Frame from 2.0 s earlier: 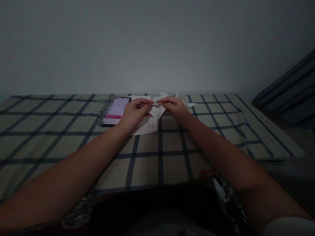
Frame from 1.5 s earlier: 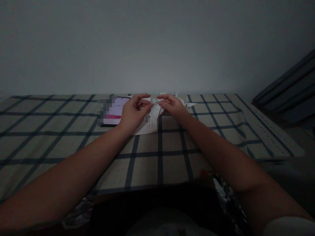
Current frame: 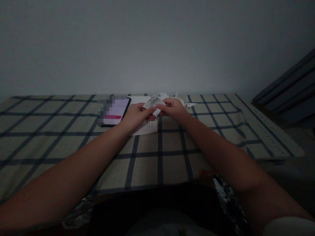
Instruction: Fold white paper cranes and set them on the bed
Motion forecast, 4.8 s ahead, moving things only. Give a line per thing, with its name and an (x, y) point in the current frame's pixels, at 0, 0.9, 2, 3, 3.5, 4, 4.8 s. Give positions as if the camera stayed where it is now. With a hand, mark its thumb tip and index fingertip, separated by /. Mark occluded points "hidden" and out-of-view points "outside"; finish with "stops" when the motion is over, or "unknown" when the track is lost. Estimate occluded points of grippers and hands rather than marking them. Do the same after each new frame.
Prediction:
partly folded white paper: (155, 104) (156, 103) (155, 110) (153, 107) (153, 106) (150, 106) (153, 107)
left hand: (159, 109)/(156, 111) (160, 115)/(158, 108) (155, 104)/(152, 106) (151, 99)/(148, 104) (154, 105)/(149, 105) (150, 98)/(151, 101) (152, 101)/(156, 102)
right hand: (155, 106)/(158, 109) (157, 113)/(155, 107) (155, 107)/(158, 109) (154, 109)/(156, 111) (155, 108)/(155, 106) (154, 115)/(150, 106) (158, 106)/(158, 108)

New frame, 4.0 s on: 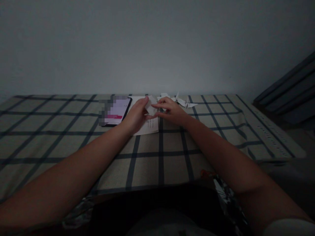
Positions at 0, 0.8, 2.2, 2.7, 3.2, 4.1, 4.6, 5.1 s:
partly folded white paper: (151, 106) (154, 108) (155, 112) (153, 113) (152, 112) (151, 110) (152, 110) (155, 110)
left hand: (151, 99)/(152, 102) (153, 101)/(157, 102) (156, 114)/(157, 104) (155, 108)/(154, 105) (154, 107)/(152, 108) (155, 114)/(154, 103) (156, 113)/(157, 103) unknown
right hand: (155, 115)/(151, 106) (159, 106)/(159, 109) (159, 108)/(152, 105) (155, 108)/(159, 108) (158, 111)/(154, 111) (158, 113)/(156, 114) (157, 111)/(154, 92) (157, 110)/(153, 99)

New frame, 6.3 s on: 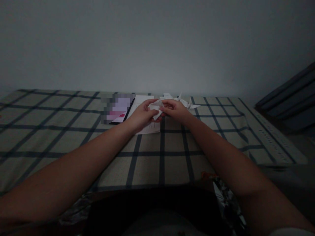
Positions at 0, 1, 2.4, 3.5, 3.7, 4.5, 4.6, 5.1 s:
left hand: (161, 113)/(159, 101) (161, 112)/(161, 101) (164, 118)/(165, 103) (161, 114)/(162, 101) (163, 116)/(162, 101) (166, 121)/(166, 101) (166, 120)/(162, 99) (160, 108)/(159, 103)
right hand: (159, 109)/(156, 104) (161, 109)/(157, 105) (161, 108)/(157, 105) (161, 109)/(157, 106) (161, 108)/(158, 105) (161, 107)/(160, 104) (161, 106)/(161, 104) (159, 109)/(160, 110)

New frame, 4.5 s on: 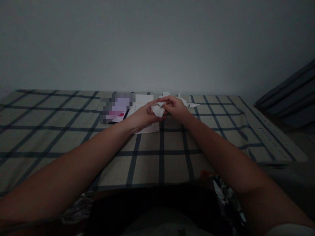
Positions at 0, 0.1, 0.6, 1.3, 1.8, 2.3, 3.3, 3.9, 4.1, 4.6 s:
partly folded white paper: (158, 109) (158, 109) (158, 111) (157, 113) (157, 114) (156, 115) (156, 116) (155, 116) (155, 117) (155, 113)
left hand: (166, 120)/(166, 100) (165, 119)/(162, 98) (160, 107)/(158, 102) (160, 105)/(158, 106) (161, 105)/(158, 106) (161, 105)/(157, 106) (159, 104)/(157, 105) stops
right hand: (161, 106)/(159, 103) (160, 105)/(160, 103) (158, 108)/(160, 109) (159, 108)/(159, 110) stops

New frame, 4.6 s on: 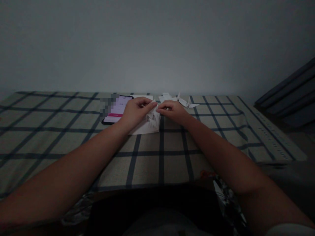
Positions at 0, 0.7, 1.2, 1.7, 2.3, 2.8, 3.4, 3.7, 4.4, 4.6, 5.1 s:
partly folded white paper: (155, 114) (154, 112) (155, 110) (156, 109) (156, 110) (156, 110) (157, 111) (157, 113) (160, 115) (155, 108) (157, 106)
left hand: (157, 104)/(155, 106) (158, 105)/(155, 108) (156, 108)/(158, 105) (158, 107)/(155, 108) (160, 108)/(157, 108) (162, 110)/(158, 110) (162, 111)/(159, 113) (163, 113)/(160, 114) (164, 116)/(160, 119) (161, 107)/(158, 110) (157, 100)/(156, 103)
right hand: (157, 110)/(158, 112) (157, 110)/(158, 111) (158, 108)/(158, 108) (159, 107)/(160, 108) (159, 106)/(160, 108) (159, 106)/(162, 108) (158, 105)/(161, 108) (159, 105)/(162, 108) (163, 98)/(163, 105) (159, 105)/(160, 105) (159, 103)/(163, 104)

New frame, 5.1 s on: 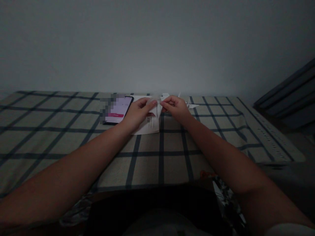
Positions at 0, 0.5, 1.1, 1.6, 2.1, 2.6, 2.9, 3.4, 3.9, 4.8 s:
left hand: (157, 101)/(156, 104) (158, 101)/(158, 103) (159, 103)/(157, 105) (160, 104)/(157, 106) (160, 105)/(156, 104) (158, 106)/(157, 101) (157, 105)/(157, 103) (158, 108)/(158, 99) (159, 109)/(159, 99) (161, 105)/(156, 107)

